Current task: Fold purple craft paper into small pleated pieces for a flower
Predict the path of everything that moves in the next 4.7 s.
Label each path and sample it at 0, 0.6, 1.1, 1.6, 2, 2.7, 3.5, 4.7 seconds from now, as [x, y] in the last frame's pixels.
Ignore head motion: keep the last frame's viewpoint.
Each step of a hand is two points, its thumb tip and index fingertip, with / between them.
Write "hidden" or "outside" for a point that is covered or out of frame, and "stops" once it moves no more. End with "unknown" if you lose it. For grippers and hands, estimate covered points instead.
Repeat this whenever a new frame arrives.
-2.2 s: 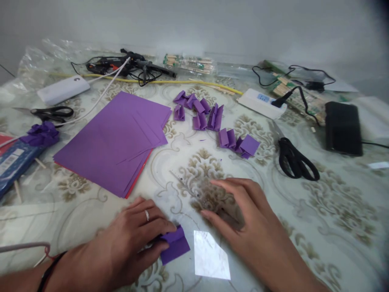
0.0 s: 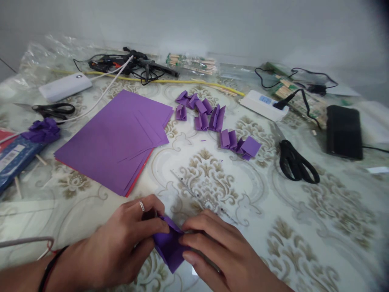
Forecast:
folded purple paper piece: [170, 243] [171, 245] [174, 245] [177, 239] [179, 232] [177, 225] [177, 222] [175, 227]
left hand: [149, 230]/[172, 237] [154, 238]/[176, 233] [143, 250]/[165, 264] [159, 256]/[173, 256] [154, 236]/[170, 252] [160, 233]/[169, 244] [159, 234]/[171, 239] [163, 245]/[179, 216]
right hand: [186, 245]/[179, 247] [186, 244]/[172, 230] [186, 244]/[173, 230] [191, 238]/[177, 223] [195, 230]/[181, 215] [183, 246]/[176, 240] [191, 236]/[182, 234] [184, 246]/[178, 212]

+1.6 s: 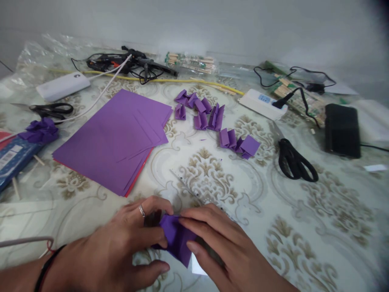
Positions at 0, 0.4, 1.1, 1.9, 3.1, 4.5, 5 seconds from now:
folded purple paper piece: [177, 238] [179, 232] [176, 225] [177, 221] [174, 227] stops
left hand: [159, 256]/[173, 256] [153, 236]/[170, 252] [159, 233]/[168, 244] [159, 234]/[171, 239] [162, 245]/[178, 216] [159, 229]/[171, 229] [158, 223]/[170, 223]
right hand: [191, 238]/[176, 223] [195, 229]/[180, 215] [183, 246]/[175, 240] [191, 235]/[181, 234] [184, 245]/[177, 212] [190, 230]/[177, 229] [188, 225]/[180, 223]

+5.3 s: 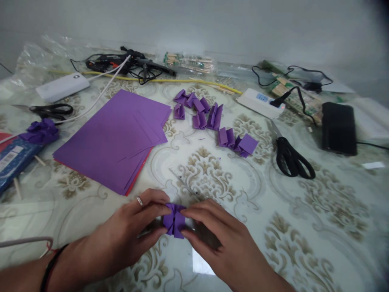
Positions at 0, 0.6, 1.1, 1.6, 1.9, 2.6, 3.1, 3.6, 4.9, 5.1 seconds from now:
folded purple paper piece: [174, 221] [174, 220] [174, 220] [175, 221] [174, 222] [174, 223] [174, 229] [175, 238] [248, 108] [248, 108]
left hand: [159, 222]/[174, 217] [164, 226]/[177, 214] [169, 231]/[177, 220] [166, 231]/[172, 230] [168, 232]/[172, 229] [165, 230]/[178, 218] [165, 235]/[179, 211] [168, 249]/[181, 217] [70, 246]/[85, 216] [88, 222]/[100, 201]
right hand: [187, 224]/[181, 217] [186, 228]/[178, 217] [183, 229]/[176, 223] [183, 231]/[178, 231] [180, 235]/[177, 231] [181, 233]/[177, 229] [182, 239]/[176, 211] [178, 250]/[176, 214] [245, 126]/[254, 111] [238, 147]/[243, 133]

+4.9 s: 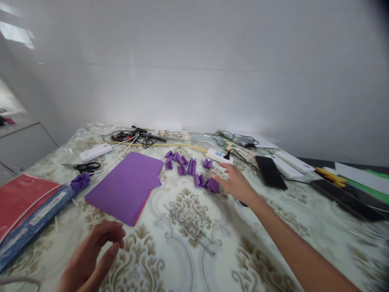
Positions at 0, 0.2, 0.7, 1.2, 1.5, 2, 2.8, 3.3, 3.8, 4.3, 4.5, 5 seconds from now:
folded purple paper piece: [211, 186] [212, 183] [177, 222] [169, 224] [168, 229] [164, 226] [165, 230] [166, 230] stops
left hand: [116, 238]/[117, 230] [127, 223]/[128, 217] [166, 226]/[167, 206] [165, 229]/[165, 234] [164, 234]/[166, 224] [164, 236]/[158, 246] [161, 232]/[162, 244] [160, 234]/[165, 231] [161, 237]/[167, 232] [158, 233]/[166, 233] [157, 234]/[169, 227] [159, 237]/[167, 229]
right hand: [211, 173]/[215, 164] [209, 187]/[211, 178] [183, 213]/[181, 224] [180, 230]/[186, 234] [174, 240]/[172, 232] [170, 238]/[166, 237] [172, 241]/[160, 235] [173, 237]/[167, 231] [172, 246]/[165, 234] [175, 243]/[168, 233] [174, 241]/[167, 228] [175, 243]/[167, 229]

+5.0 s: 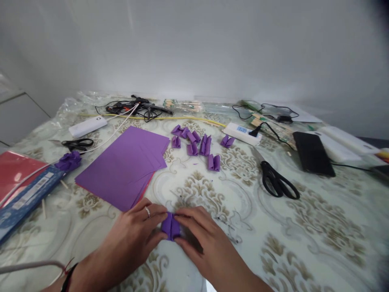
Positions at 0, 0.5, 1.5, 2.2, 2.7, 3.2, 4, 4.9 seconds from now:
left hand: [161, 228]/[171, 220] [159, 229]/[172, 226] [161, 233]/[174, 216] [162, 235]/[172, 231] [163, 236]/[177, 210] [163, 237]/[177, 213] [159, 229]/[170, 223] [167, 241]/[174, 237]
right hand: [180, 235]/[171, 220] [180, 237]/[176, 234] [179, 239]/[172, 216] [179, 238]/[173, 226] [180, 240]/[172, 210] [180, 239]/[173, 211] [184, 233]/[177, 224] [180, 237]/[175, 233]

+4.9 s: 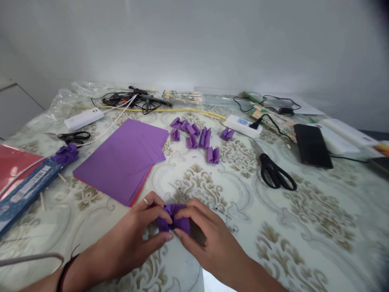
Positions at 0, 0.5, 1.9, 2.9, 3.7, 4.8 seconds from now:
folded purple paper piece: [173, 218] [170, 210] [173, 203] [173, 207] [171, 217] [169, 222]
left hand: [166, 231]/[173, 227] [154, 208]/[160, 214] [157, 211]/[169, 200] [157, 211]/[157, 194] [164, 217]/[158, 219] [160, 224]/[167, 228]
right hand: [179, 227]/[174, 223] [191, 213]/[185, 220] [188, 218]/[173, 209] [183, 218]/[175, 199] [182, 215]/[187, 221] [181, 223]/[173, 225]

